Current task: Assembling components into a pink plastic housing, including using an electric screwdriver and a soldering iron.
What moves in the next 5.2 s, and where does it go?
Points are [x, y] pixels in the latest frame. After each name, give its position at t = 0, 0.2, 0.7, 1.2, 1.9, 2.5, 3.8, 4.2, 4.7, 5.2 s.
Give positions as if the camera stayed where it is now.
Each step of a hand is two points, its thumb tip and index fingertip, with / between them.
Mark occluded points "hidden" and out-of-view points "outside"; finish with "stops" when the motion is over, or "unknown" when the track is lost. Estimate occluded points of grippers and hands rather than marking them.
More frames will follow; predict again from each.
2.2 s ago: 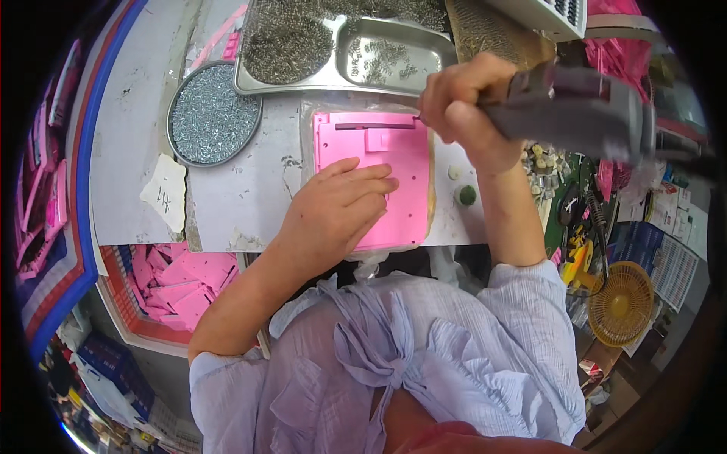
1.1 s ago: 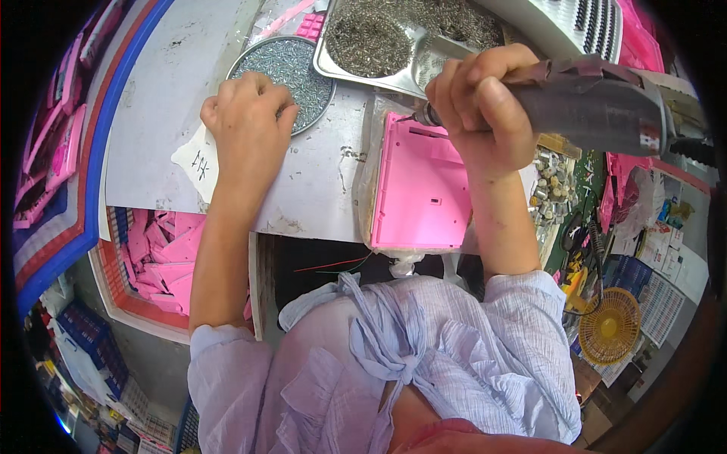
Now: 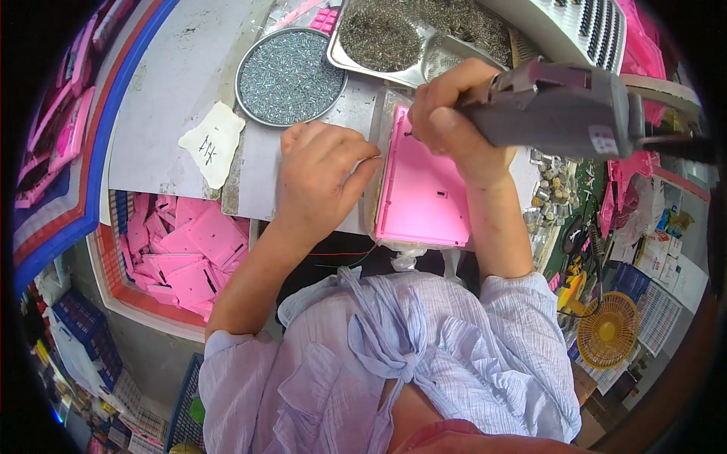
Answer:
gray electric screwdriver: [540, 113] [583, 185] [563, 212] [520, 233] [536, 305] [492, 309] [606, 271] [624, 235] [620, 195] [632, 203]
closed pink plastic housing: [425, 184] [425, 184] [425, 184] [425, 184] [425, 184] [425, 184] [432, 185] [184, 267] [148, 247] hidden
left hand: [373, 163]/[371, 156] [389, 171]/[388, 162] [333, 121]/[328, 107] [313, 76]/[296, 81] [385, 238]/[387, 228] [364, 239]/[403, 199] [437, 149]/[445, 118] [188, 281]/[193, 280] unknown
right hand: [434, 112]/[442, 106] [571, 181]/[537, 143] [504, 209]/[490, 175] [389, 222]/[408, 217] [523, 335]/[507, 286] [384, 281]/[409, 270] [581, 247]/[575, 240] [621, 229]/[614, 206] [607, 192]/[597, 158] [613, 203]/[612, 161]

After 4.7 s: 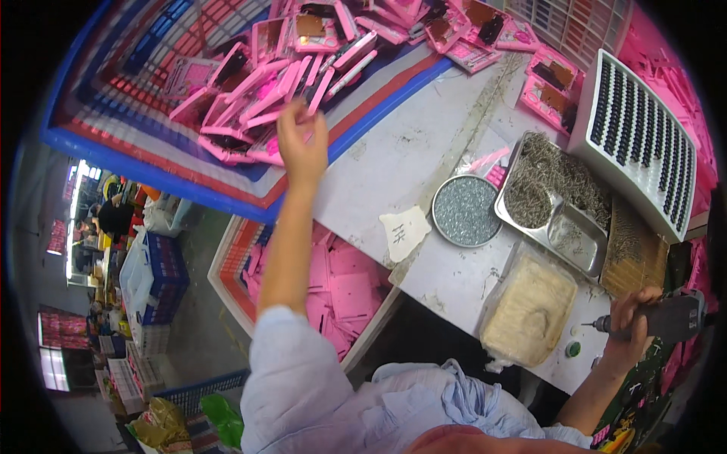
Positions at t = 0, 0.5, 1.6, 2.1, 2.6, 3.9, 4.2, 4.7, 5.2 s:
open pink housing with brown circuit board: [314, 27] [304, 25] [536, 318] [535, 310] [534, 312] [532, 310] [532, 310] [534, 311] [528, 308]
thin green wire: hidden hidden hidden hidden hidden [561, 301] [558, 301] [553, 314] [548, 321]
left hand: [320, 115]/[302, 99] [279, 34]/[268, 42] [482, 329]/[491, 300] [498, 354]/[514, 338] [492, 373]/[506, 368] [544, 317]/[544, 314] [542, 322]/[543, 320] [526, 321]/[536, 317] [513, 324]/[526, 314]
right hand: [641, 318]/[642, 295] [647, 327]/[654, 296] [551, 314]/[561, 302] [567, 282]/[560, 288] [519, 365]/[530, 350] [572, 303]/[574, 296] [567, 307]/[570, 302] [568, 321]/[570, 316] [553, 330]/[557, 326]

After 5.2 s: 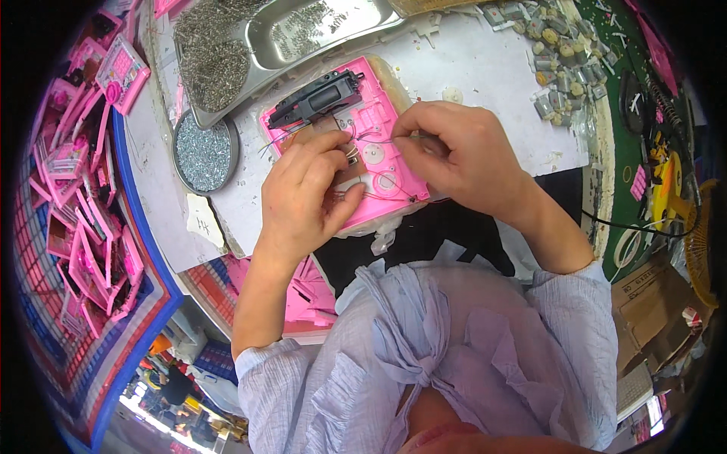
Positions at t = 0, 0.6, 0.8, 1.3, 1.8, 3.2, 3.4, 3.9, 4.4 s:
thin green wire: [377, 141] [377, 142] [386, 149] [387, 154] [386, 178] hidden hidden [389, 203] hidden
left hand: [354, 180]/[345, 162] [361, 179]/[333, 148] [360, 177]/[333, 151] [359, 177]/[338, 154] [361, 176]/[336, 153] [350, 188]/[299, 175] [355, 179]/[330, 156] [364, 201]/[367, 157] [354, 173]/[350, 114]
right hand: [401, 143]/[402, 131] [402, 146]/[407, 137] [413, 150]/[418, 143] [407, 168]/[418, 151] [420, 208]/[424, 188] [409, 224]/[413, 215] [428, 207]/[438, 201] [417, 232]/[417, 219] [398, 186]/[404, 188]

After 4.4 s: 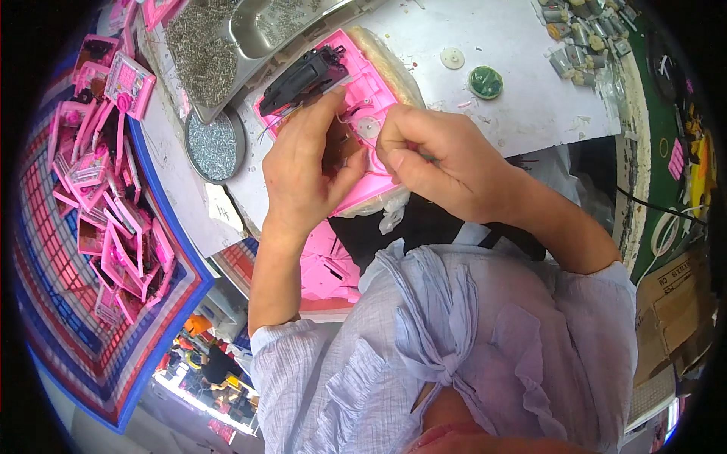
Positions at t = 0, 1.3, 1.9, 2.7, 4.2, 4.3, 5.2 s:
thin green wire: hidden [364, 159] [387, 184] [422, 222] hidden hidden hidden
left hand: [357, 150]/[338, 90] [359, 173]/[298, 167] [359, 177]/[356, 152] [374, 160]/[381, 136] [362, 213]/[354, 204] [361, 214]/[353, 205] [356, 208]/[346, 199]
right hand: [394, 161]/[402, 163] [391, 226]/[404, 204] [434, 196]/[444, 151] [450, 286]/[410, 271] unknown

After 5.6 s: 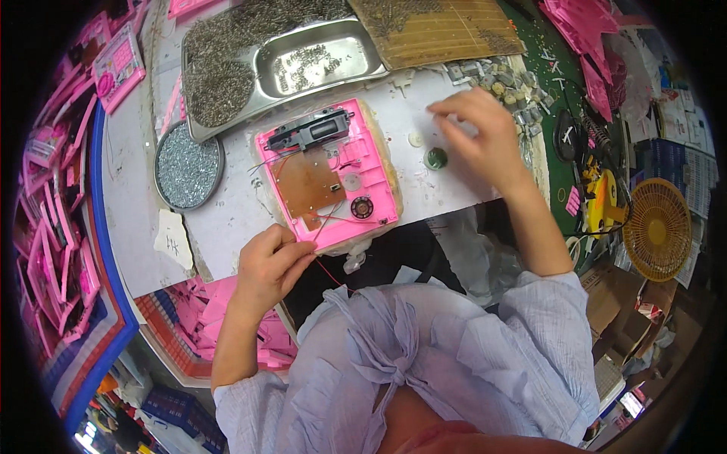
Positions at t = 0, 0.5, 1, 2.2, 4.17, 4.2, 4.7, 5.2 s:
translucent white plastic lever: hidden [416, 106] hidden [383, 108] [376, 116] [377, 114] [397, 147] [350, 185]
small metal spring: hidden hidden hidden [339, 113] [321, 117] [320, 117] hidden hidden
left hand: [310, 258]/[309, 246] [290, 199]/[287, 183] [272, 67]/[264, 66] [334, 120]/[331, 106] [304, 102]/[321, 120] [305, 98]/[325, 118] [324, 136]/[318, 193] [342, 198]/[344, 207]
right hand: [433, 130]/[430, 117] [439, 111]/[450, 107] [433, 112]/[445, 98] [350, 118]/[351, 116] [345, 115]/[333, 104] [345, 114]/[334, 103] [364, 127]/[357, 110] [359, 189]/[326, 130]

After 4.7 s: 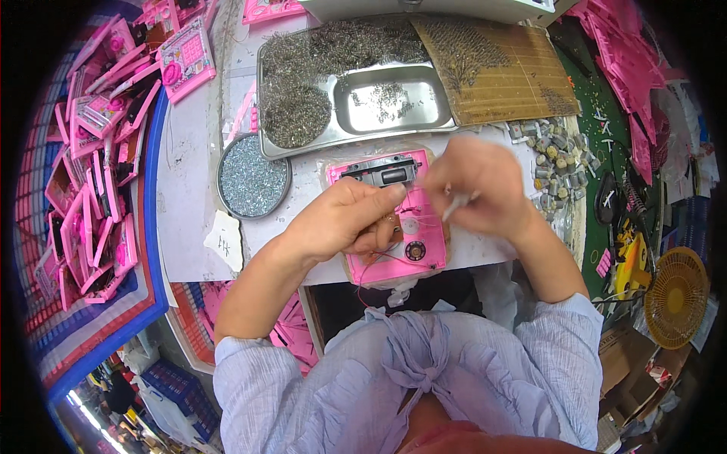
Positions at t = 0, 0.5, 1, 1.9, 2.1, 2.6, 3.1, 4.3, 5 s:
translucent white plastic lever: [457, 204] [410, 232] [436, 231] [473, 229] [433, 224] [422, 222] stops
small metal spring: hidden hidden hidden [447, 222] [410, 224] hidden hidden hidden [408, 227]
left hand: [396, 187]/[382, 235] [400, 240]/[400, 247] [391, 250]/[397, 262] [403, 214]/[403, 207] [386, 214]/[386, 210] [391, 217]/[388, 212] [385, 252]/[377, 247] [387, 248]/[380, 244] [388, 246]/[384, 243]
right hand: [431, 182]/[429, 169] [417, 235]/[399, 181] [408, 264]/[384, 223] [484, 241]/[481, 220] [456, 236]/[449, 218] [453, 238]/[440, 218] [449, 233]/[438, 213] [444, 239]/[443, 224] [441, 234]/[434, 219]

